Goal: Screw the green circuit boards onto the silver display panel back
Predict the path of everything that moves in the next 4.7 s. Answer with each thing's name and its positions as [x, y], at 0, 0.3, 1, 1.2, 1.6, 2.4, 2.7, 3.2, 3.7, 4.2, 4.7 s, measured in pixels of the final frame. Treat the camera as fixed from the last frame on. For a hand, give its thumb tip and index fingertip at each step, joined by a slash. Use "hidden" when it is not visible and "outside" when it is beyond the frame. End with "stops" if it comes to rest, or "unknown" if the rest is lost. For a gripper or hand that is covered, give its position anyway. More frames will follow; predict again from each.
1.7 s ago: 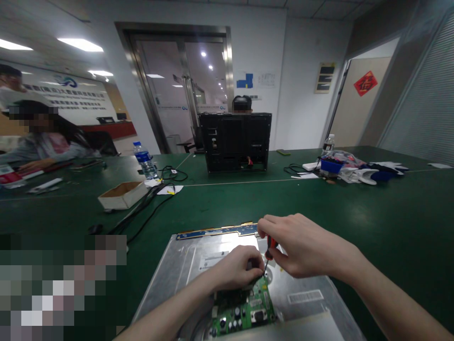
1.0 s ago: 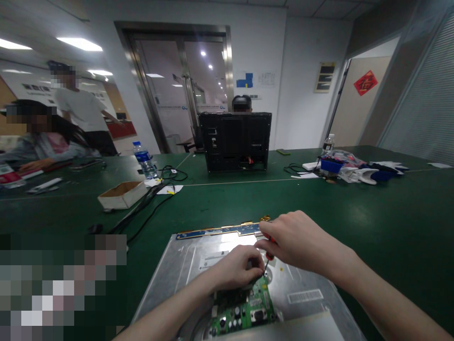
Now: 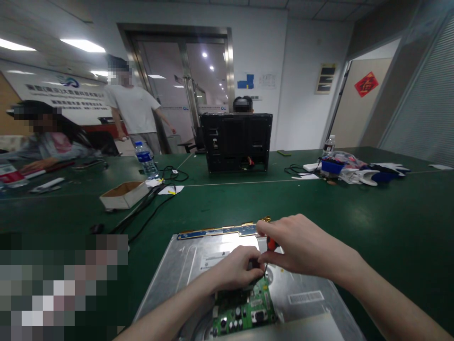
right hand: [265, 256]/[263, 243] [258, 245]/[267, 245] [261, 261]/[265, 248] [258, 251]/[267, 248] [272, 252]/[267, 248] [269, 249]/[265, 245] [270, 256]/[265, 247] [271, 249]/[264, 245] [264, 248]/[265, 247] [265, 259]/[263, 250] [269, 258]/[265, 250]

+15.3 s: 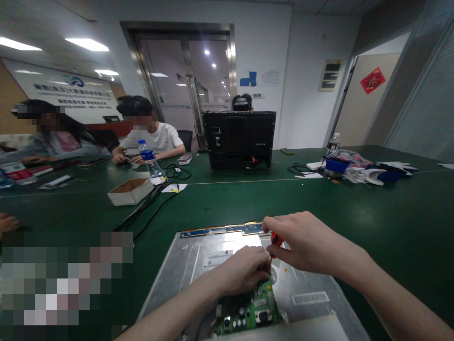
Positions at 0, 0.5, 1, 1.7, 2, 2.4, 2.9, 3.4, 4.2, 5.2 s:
right hand: [275, 246]/[271, 241] [276, 248]/[271, 240] [273, 247]/[271, 241] [276, 250]/[271, 243] [278, 249]/[271, 241] [274, 248]/[271, 240] [269, 250]/[271, 240] [277, 251]/[267, 244] [275, 248]/[269, 242] [281, 256]/[267, 250]

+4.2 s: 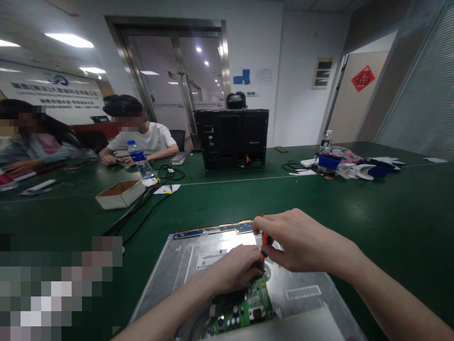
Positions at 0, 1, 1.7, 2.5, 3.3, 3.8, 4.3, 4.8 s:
right hand: [268, 246]/[261, 241] [274, 254]/[260, 249] [272, 252]/[261, 246] [270, 245]/[258, 238] [267, 246]/[258, 237] [264, 246]/[261, 238] stops

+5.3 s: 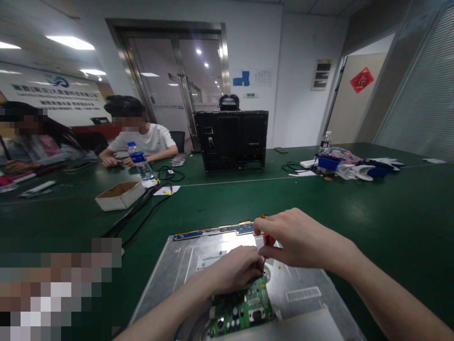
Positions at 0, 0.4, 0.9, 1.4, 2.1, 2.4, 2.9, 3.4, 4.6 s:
orange and black screwdriver: [268, 243] [268, 244] [269, 241] [272, 238] [278, 233] [296, 228] [303, 246] [301, 250] [298, 261]
left hand: [256, 275]/[262, 276] [256, 275]/[263, 276] [256, 275]/[261, 277] [234, 243]/[239, 241] [218, 252]/[220, 255] [221, 266]/[219, 271] [267, 323]/[270, 327] [268, 305]/[273, 311] [264, 310]/[273, 316]
right hand: [263, 249]/[261, 241] [262, 249]/[262, 240] [262, 249]/[264, 238] [267, 241]/[267, 232] [273, 236]/[271, 225] [289, 233]/[287, 220] [300, 239]/[303, 237] [302, 242]/[305, 243] [293, 249]/[299, 247]

